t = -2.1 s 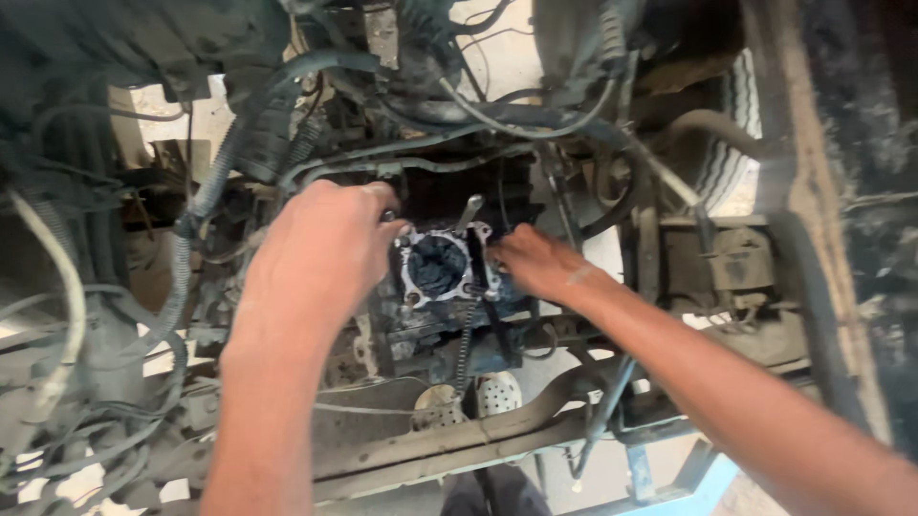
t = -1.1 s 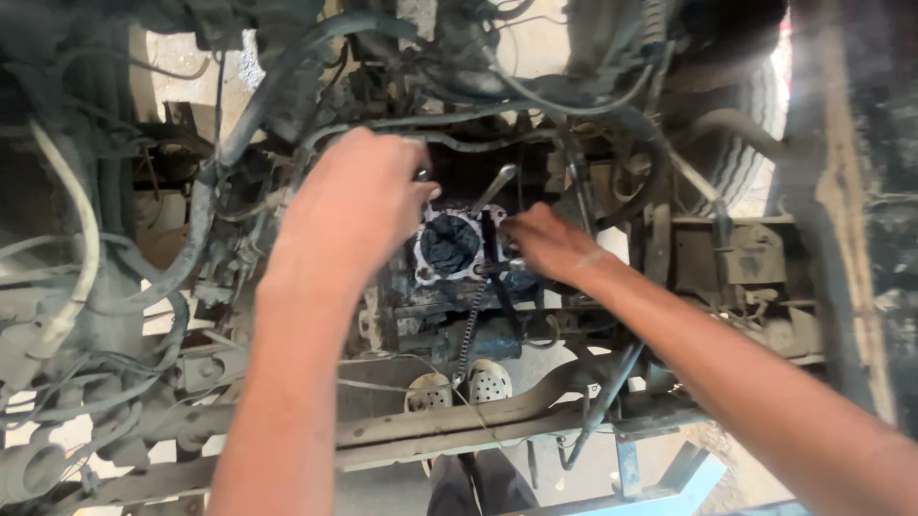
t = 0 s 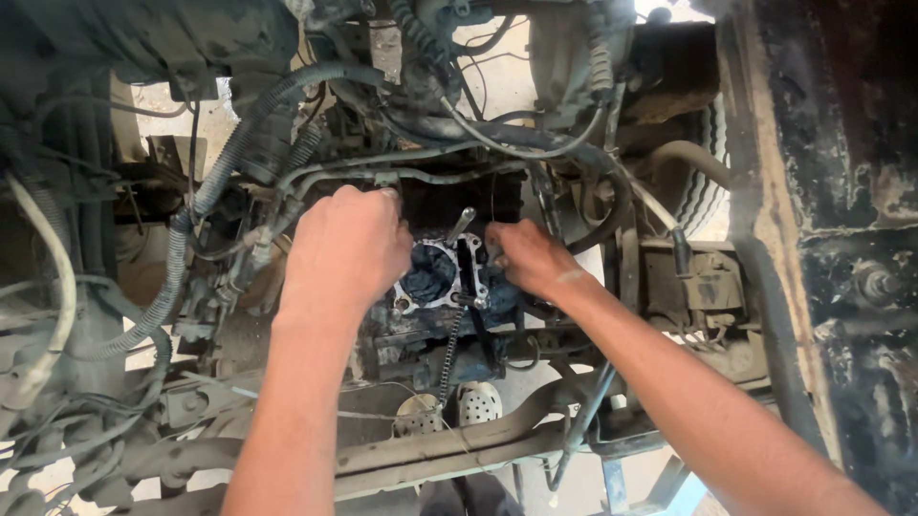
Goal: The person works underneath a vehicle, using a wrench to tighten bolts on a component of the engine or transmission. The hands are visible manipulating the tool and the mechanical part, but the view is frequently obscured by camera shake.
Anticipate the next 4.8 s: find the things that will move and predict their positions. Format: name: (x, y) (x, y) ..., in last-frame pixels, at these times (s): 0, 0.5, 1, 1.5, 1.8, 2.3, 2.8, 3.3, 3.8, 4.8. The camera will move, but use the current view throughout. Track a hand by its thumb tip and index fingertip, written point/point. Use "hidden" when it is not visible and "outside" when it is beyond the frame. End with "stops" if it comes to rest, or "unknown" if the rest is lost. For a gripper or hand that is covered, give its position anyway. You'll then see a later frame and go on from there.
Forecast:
small dirty cleaning rag: (495, 254) (495, 255) (509, 272) (526, 306) (520, 284) (520, 289) (519, 296) (520, 283) (515, 281) (529, 319)
left hand: (392, 227)/(380, 223) (398, 220)/(384, 220) (404, 217)/(390, 216) (404, 211)/(387, 217) (406, 216)/(392, 223) (415, 216)/(396, 221) (412, 214)/(395, 218) (407, 212)/(394, 220) (404, 209)/(392, 217) (414, 211)/(398, 219)
right hand: (506, 261)/(495, 247) (506, 265)/(490, 241) (511, 260)/(500, 254) (524, 303)/(531, 303) (527, 282)/(531, 273) (528, 281)/(525, 266) (539, 283)/(534, 284) (536, 262)/(520, 282) (528, 249)/(517, 274) (531, 317)/(540, 316)

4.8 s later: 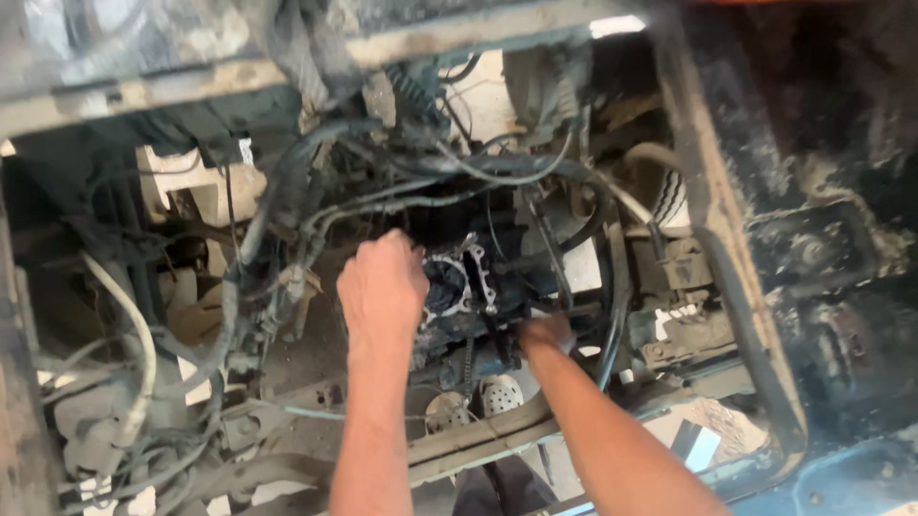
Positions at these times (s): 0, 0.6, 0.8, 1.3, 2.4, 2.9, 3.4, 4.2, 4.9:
small dirty cleaning rag: (528, 324) (512, 312) (520, 322) (519, 329) (491, 265) (502, 254) (502, 261) (499, 254) (502, 236)
left hand: (416, 249)/(403, 258) (408, 242)/(395, 246) (403, 245)/(393, 247) (399, 245)/(386, 247) (394, 242)/(380, 245) (401, 252)/(397, 259) stops
right hand: (529, 321)/(537, 320) (516, 307)/(515, 302) (520, 305)/(518, 304) (521, 311)/(519, 306) (488, 273)/(494, 256) (495, 255)/(506, 253) (495, 260)/(509, 252) (495, 268)/(507, 254) (496, 238)/(507, 236)

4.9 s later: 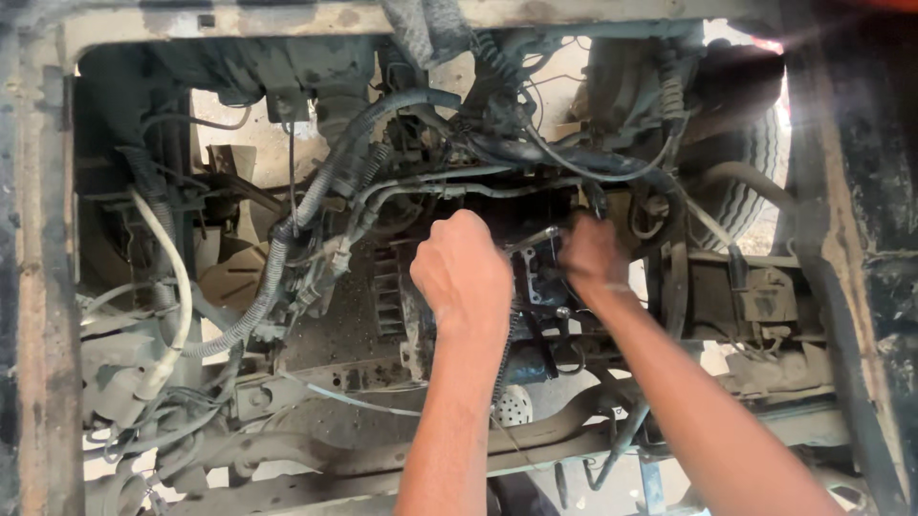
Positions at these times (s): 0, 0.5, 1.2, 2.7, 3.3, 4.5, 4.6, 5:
small dirty cleaning rag: (568, 236) (563, 235) (556, 238) (557, 243) (561, 242) (553, 258) (551, 257) (559, 256)
right hand: (562, 238)/(573, 237) (556, 239)/(567, 236) (553, 236)/(562, 231) (556, 249)/(561, 243) (558, 248)/(562, 246) (554, 262)/(558, 255) (555, 268)/(560, 258) (567, 280)/(566, 272)

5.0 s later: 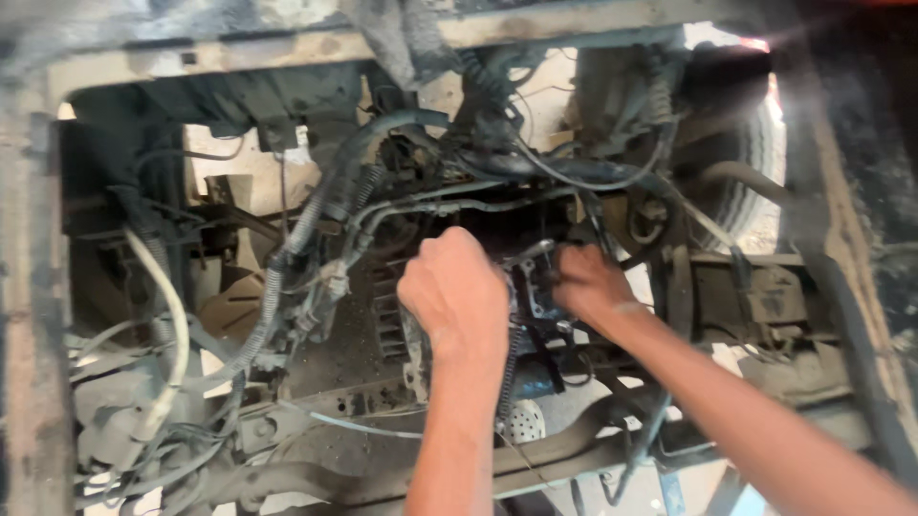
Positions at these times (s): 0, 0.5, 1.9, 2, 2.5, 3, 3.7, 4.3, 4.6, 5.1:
small dirty cleaning rag: (556, 267) (668, 270) (667, 258) (656, 254) (647, 216) (658, 233) (663, 229) (561, 285) (548, 272) (544, 281)
left hand: (474, 257)/(466, 261) (674, 266)/(670, 261) (665, 253)/(652, 270) (661, 244)/(648, 258) (648, 237)/(649, 211) (650, 253)/(653, 239) (664, 334)/(657, 322) (513, 189)/(488, 213) (491, 206)/(472, 224) (492, 220)/(471, 235)
right hand: (566, 291)/(564, 283) (671, 293)/(656, 278) (698, 247)/(701, 234) (700, 244)/(709, 228) (720, 224)/(712, 206) (712, 220)/(704, 210) (672, 234)/(668, 233) (565, 277)/(568, 277) (554, 270)/(559, 266) (546, 274)/(553, 284)

